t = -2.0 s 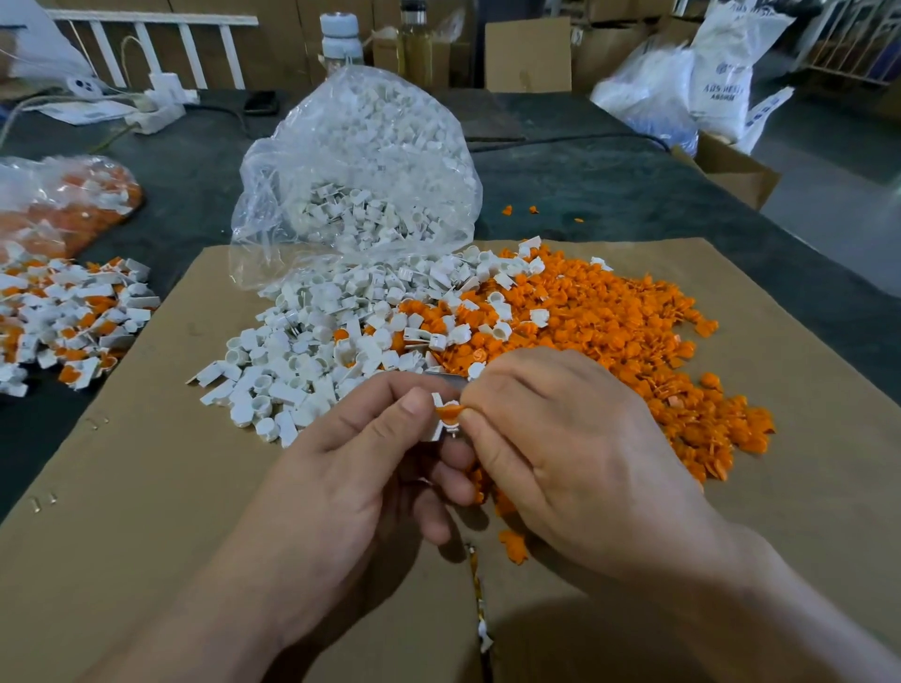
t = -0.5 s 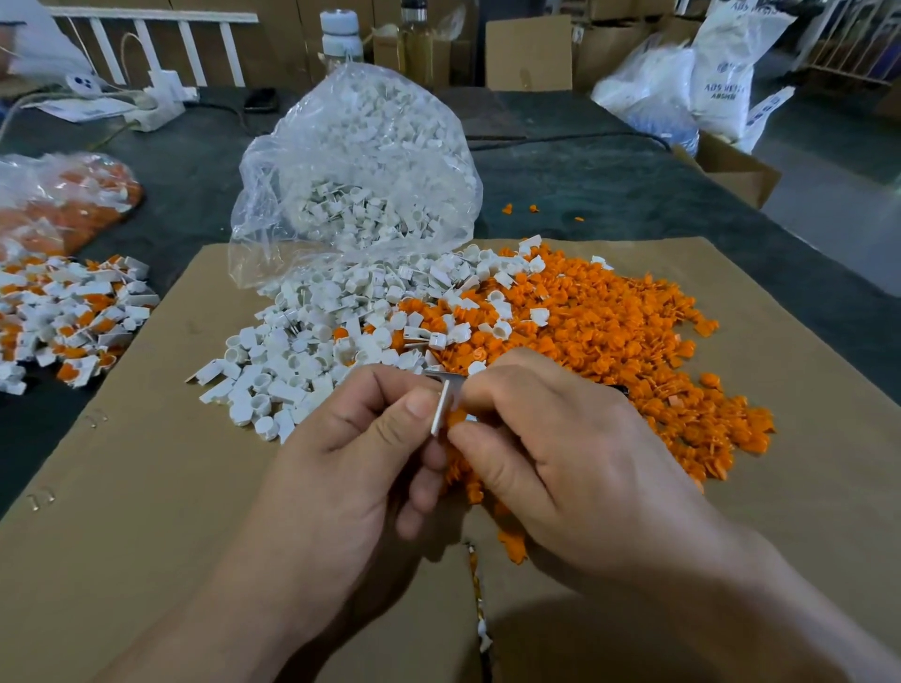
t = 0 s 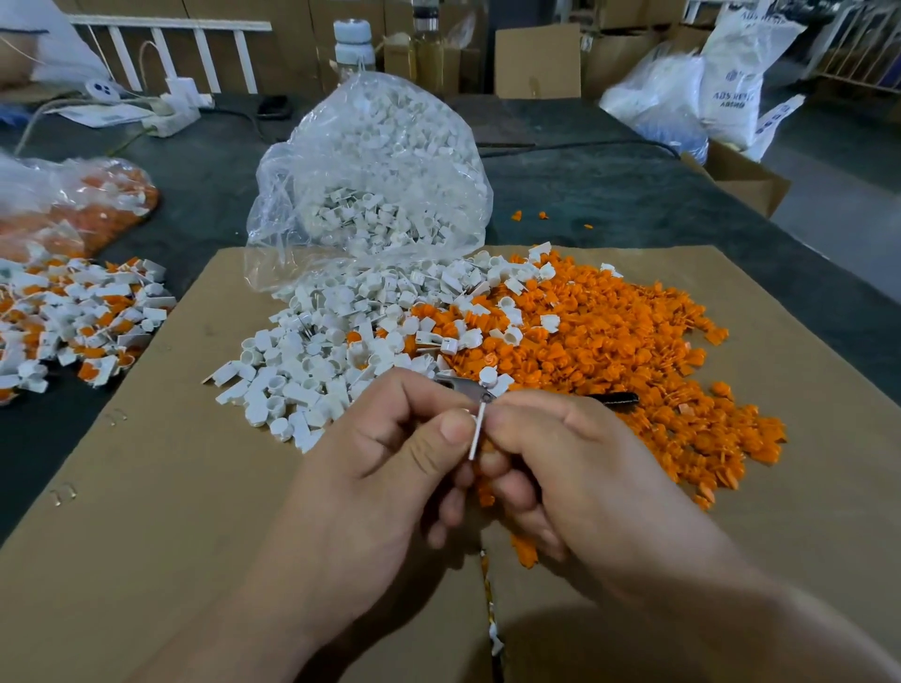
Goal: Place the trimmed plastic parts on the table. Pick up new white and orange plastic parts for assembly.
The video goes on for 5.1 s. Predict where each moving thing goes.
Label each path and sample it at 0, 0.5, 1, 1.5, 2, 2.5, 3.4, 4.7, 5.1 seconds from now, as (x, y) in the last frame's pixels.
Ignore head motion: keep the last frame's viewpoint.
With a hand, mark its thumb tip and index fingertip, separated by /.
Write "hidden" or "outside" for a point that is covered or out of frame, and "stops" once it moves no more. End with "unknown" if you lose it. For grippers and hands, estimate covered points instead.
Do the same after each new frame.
white plastic part: hidden (432, 482) (432, 482) (427, 476) (461, 409) (461, 408) (458, 403) (467, 402) (466, 406)
orange plastic part: hidden hidden hidden hidden hidden hidden (495, 395) (478, 415) (478, 415)
left hand: (480, 419)/(472, 434) (220, 309)/(217, 307) (455, 500)/(390, 451) (460, 472)/(438, 461) (449, 421)/(461, 415) (445, 421)/(458, 409) (462, 421)/(454, 398) (462, 434)/(469, 410) (478, 442)/(476, 420)
right hand: (477, 407)/(474, 473) (456, 521)/(513, 499) (467, 497)/(480, 469) (484, 483)/(468, 480) (489, 415)/(480, 395) (492, 397)/(480, 396) (505, 395)/(489, 388) (484, 417)/(474, 418) (482, 417)/(467, 417)

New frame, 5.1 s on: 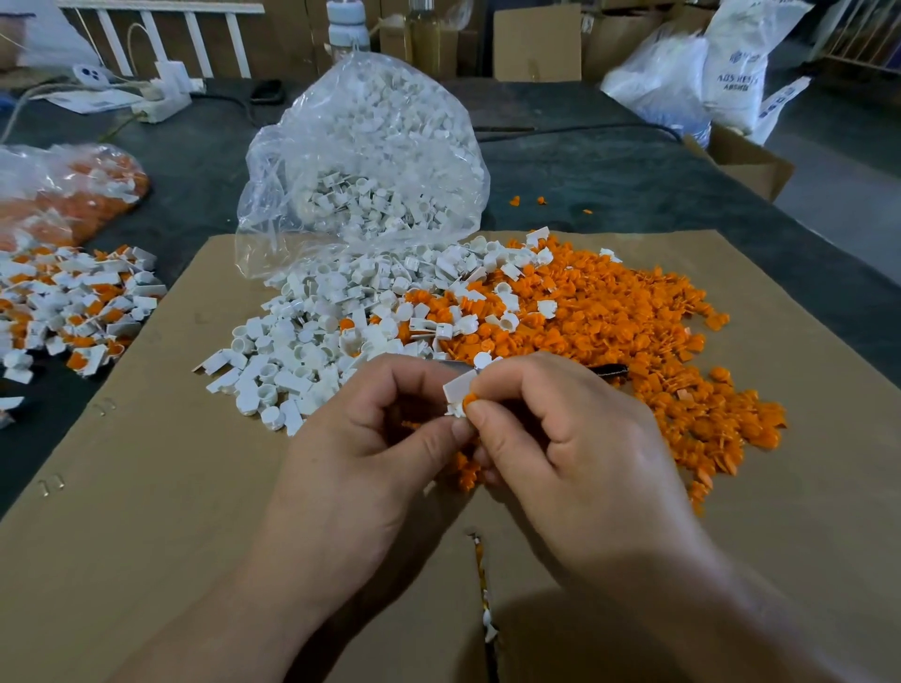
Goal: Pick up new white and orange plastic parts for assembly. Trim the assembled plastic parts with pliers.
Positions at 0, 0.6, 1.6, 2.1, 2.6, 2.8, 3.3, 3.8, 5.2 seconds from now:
pliers with taped red handles: (447, 371) (447, 371) (447, 371) (447, 371) (447, 371) (447, 371) (447, 371) (447, 371) (498, 402)
white plastic part: (459, 391) (459, 391) (455, 404) (455, 420) (462, 419) (470, 396) (463, 400) (466, 412) (409, 397)
orange plastic part: (470, 401) (467, 412) (468, 419) (456, 431) (459, 412) (460, 405) (454, 409) (452, 416) (413, 387)
left hand: (471, 428)/(468, 406) (460, 413)/(462, 413) (459, 417)/(454, 416) (449, 427)/(447, 435) (458, 405)/(450, 404) (474, 413)/(464, 420) (458, 405)/(454, 425) (458, 417)/(455, 428) (408, 399)/(404, 400)
right hand: (474, 403)/(459, 403) (462, 417)/(467, 413) (478, 419)/(446, 386) (465, 427)/(443, 397) (473, 415)/(460, 378) (473, 418)/(456, 374) (476, 416)/(458, 386) (472, 425)/(457, 398) (532, 436)/(518, 346)

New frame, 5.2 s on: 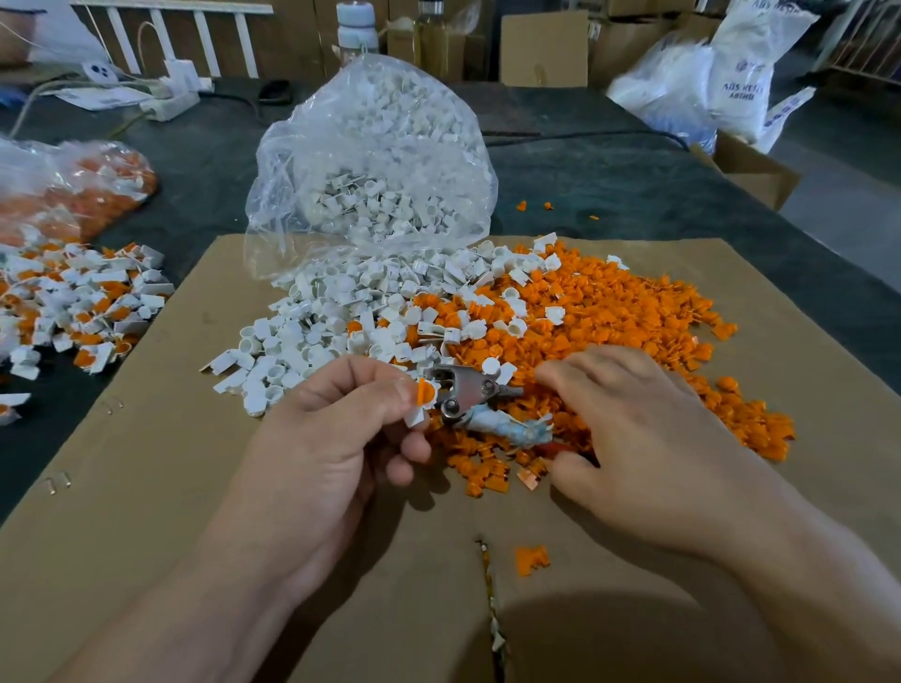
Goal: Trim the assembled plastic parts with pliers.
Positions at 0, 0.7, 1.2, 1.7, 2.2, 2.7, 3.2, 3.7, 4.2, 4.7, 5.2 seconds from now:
pliers with taped red handles: (507, 408) (516, 381) (488, 395) (492, 395) (495, 397) (497, 403) (502, 412) (506, 417) stops
white plastic part: (420, 403) (409, 373) (397, 356) (405, 356) (408, 360) (412, 363) (418, 367) (419, 371) (422, 374) (424, 379) (411, 371)
orange plastic part: (424, 393) (405, 360) (396, 346) (405, 349) (408, 357) (412, 361) (418, 364) (419, 368) (422, 369) (423, 375) (408, 361)
left hand: (419, 404)/(415, 405) (408, 384)/(397, 384) (402, 369)/(399, 378) (411, 372)/(405, 381) (397, 380)/(405, 396) (395, 376)/(404, 401) (406, 381)/(411, 401) (405, 382)/(410, 407) (405, 385)/(414, 409) (405, 388)/(414, 412) (394, 373)/(402, 405)
right hand: (541, 444)/(527, 352) (542, 423)/(523, 381) (522, 449)/(489, 371) (529, 454)/(492, 364) (529, 456)/(499, 381) (528, 456)/(490, 390) (516, 463)/(488, 426) (510, 460)/(504, 454) (515, 454)/(522, 462) (514, 455)/(526, 459) (516, 463)/(500, 434)

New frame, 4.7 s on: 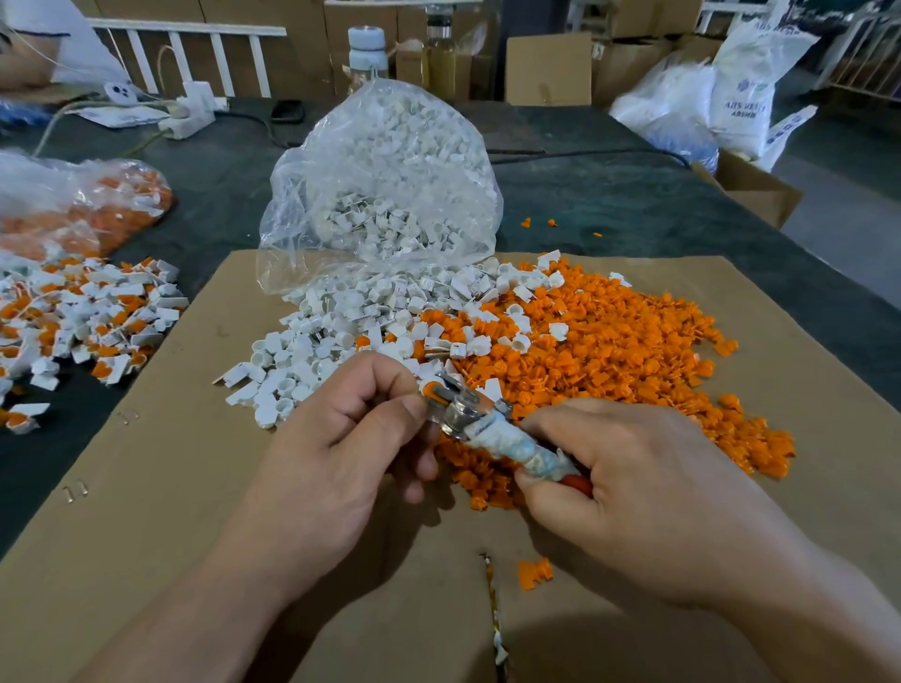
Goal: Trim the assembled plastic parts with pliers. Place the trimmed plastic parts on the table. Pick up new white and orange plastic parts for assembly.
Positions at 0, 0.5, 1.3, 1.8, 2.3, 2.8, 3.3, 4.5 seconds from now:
white plastic part: (431, 394) (419, 386) (478, 407) (485, 417) (494, 444) (476, 435) (510, 467) hidden
orange plastic part: (431, 390) (416, 376) (489, 428) (503, 419) hidden hidden hidden hidden
left hand: (413, 403)/(421, 427) (402, 388)/(410, 419) (476, 432)/(490, 403) (494, 445)/(483, 398) (489, 455)/(499, 437) (473, 437)/(471, 453) (503, 474)/(519, 447) (381, 430)/(336, 413)
right hand: (518, 470)/(529, 473) (520, 477)/(504, 449) (486, 429)/(491, 441) (504, 416)/(511, 452) (508, 438)/(527, 477) (491, 435)/(504, 452) (514, 457)/(542, 497) (545, 565)/(557, 546)

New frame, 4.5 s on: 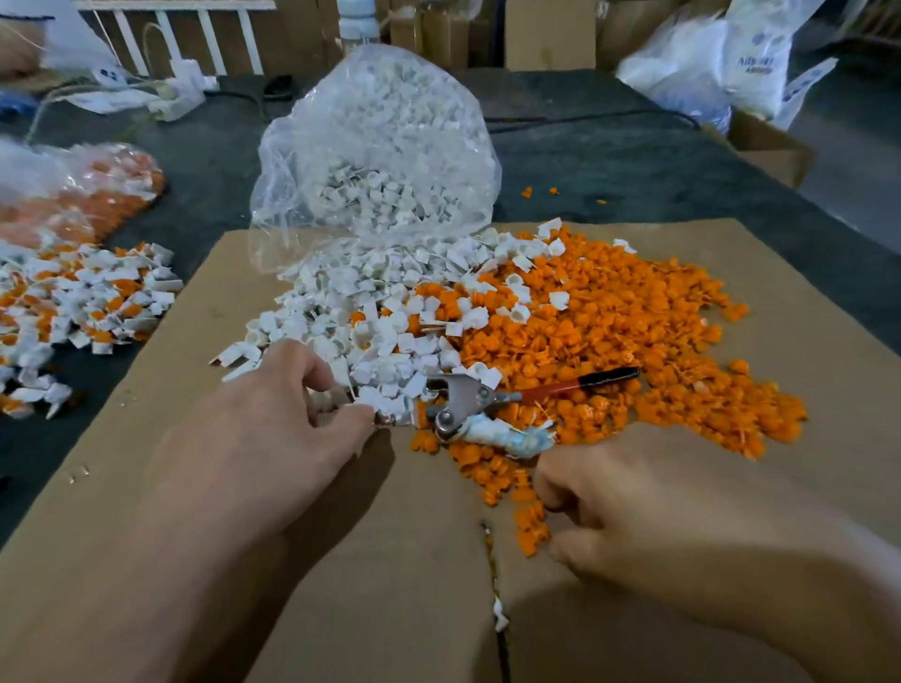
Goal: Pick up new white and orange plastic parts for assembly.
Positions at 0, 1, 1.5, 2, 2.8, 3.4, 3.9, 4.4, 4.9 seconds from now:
white plastic part: hidden hidden (451, 396) (462, 391) (467, 378) (465, 378) (467, 379) (478, 392) (481, 405)
orange plastic part: hidden hidden (479, 410) (481, 395) (482, 390) (476, 395) (475, 397) (481, 414) (481, 429)
left hand: (375, 404)/(330, 389) (349, 392)/(337, 404) (442, 415)/(445, 419) (467, 411)/(466, 393) (465, 417)/(463, 388) (466, 405)/(461, 396) (470, 412)/(466, 391) (481, 427)/(481, 397) (480, 433)/(483, 413)
right hand: (545, 535)/(558, 515) (479, 449)/(482, 453) (482, 397)/(474, 389) (474, 412)/(459, 378) (481, 403)/(468, 392) (487, 391)/(469, 386) (491, 402)/(472, 392) (489, 407)/(471, 354) (485, 413)/(462, 402)

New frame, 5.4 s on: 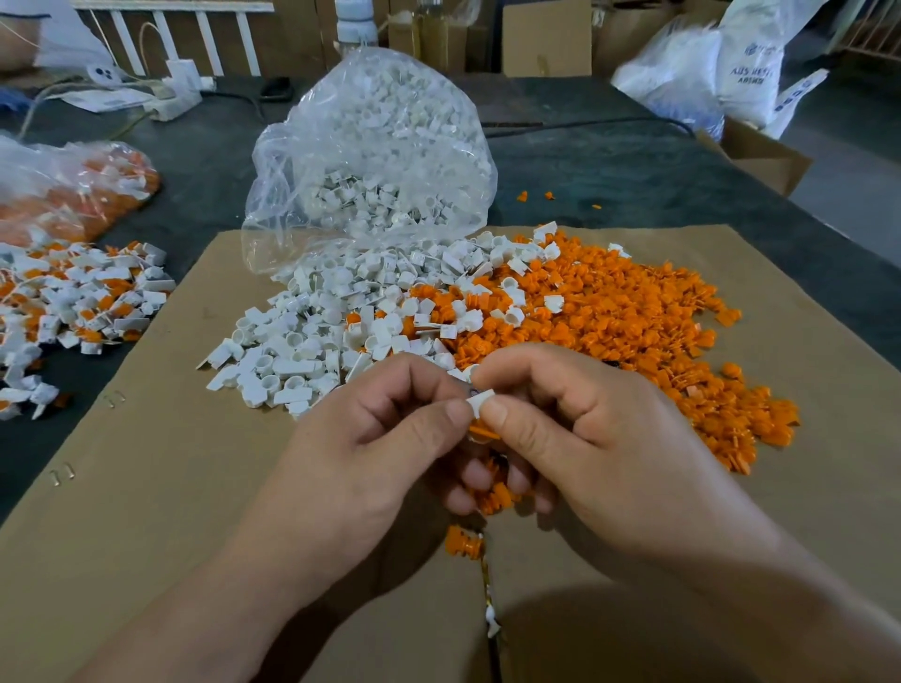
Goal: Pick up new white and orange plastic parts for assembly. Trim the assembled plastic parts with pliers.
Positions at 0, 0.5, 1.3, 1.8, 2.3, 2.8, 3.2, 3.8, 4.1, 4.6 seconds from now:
pliers with taped red handles: hidden (516, 420) (512, 355) (530, 353) (522, 400) (523, 408) (522, 412) stops
white plastic part: (480, 404) (445, 390) (395, 345) (403, 355) (406, 362) (411, 369) (412, 370) (412, 372) stops
orange plastic part: (483, 430) (447, 406) (401, 361) (408, 378) (408, 386) (413, 394) (413, 395) (413, 397) (412, 399) (412, 404)
left hand: (467, 410)/(468, 424) (440, 413)/(440, 414) (387, 371)/(397, 373) (392, 370)/(394, 379) (387, 376)/(400, 370) (396, 382)/(400, 373) (398, 388)/(402, 379) (397, 384)/(402, 378) (395, 386)/(400, 379) (400, 390)/(405, 385)
right hand: (485, 403)/(462, 392) (542, 468)/(502, 357) (536, 400)/(519, 364) (573, 415)/(512, 372) (575, 456)/(500, 375) (571, 459)/(505, 376) (569, 461)/(505, 378) (576, 465)/(504, 386) stops

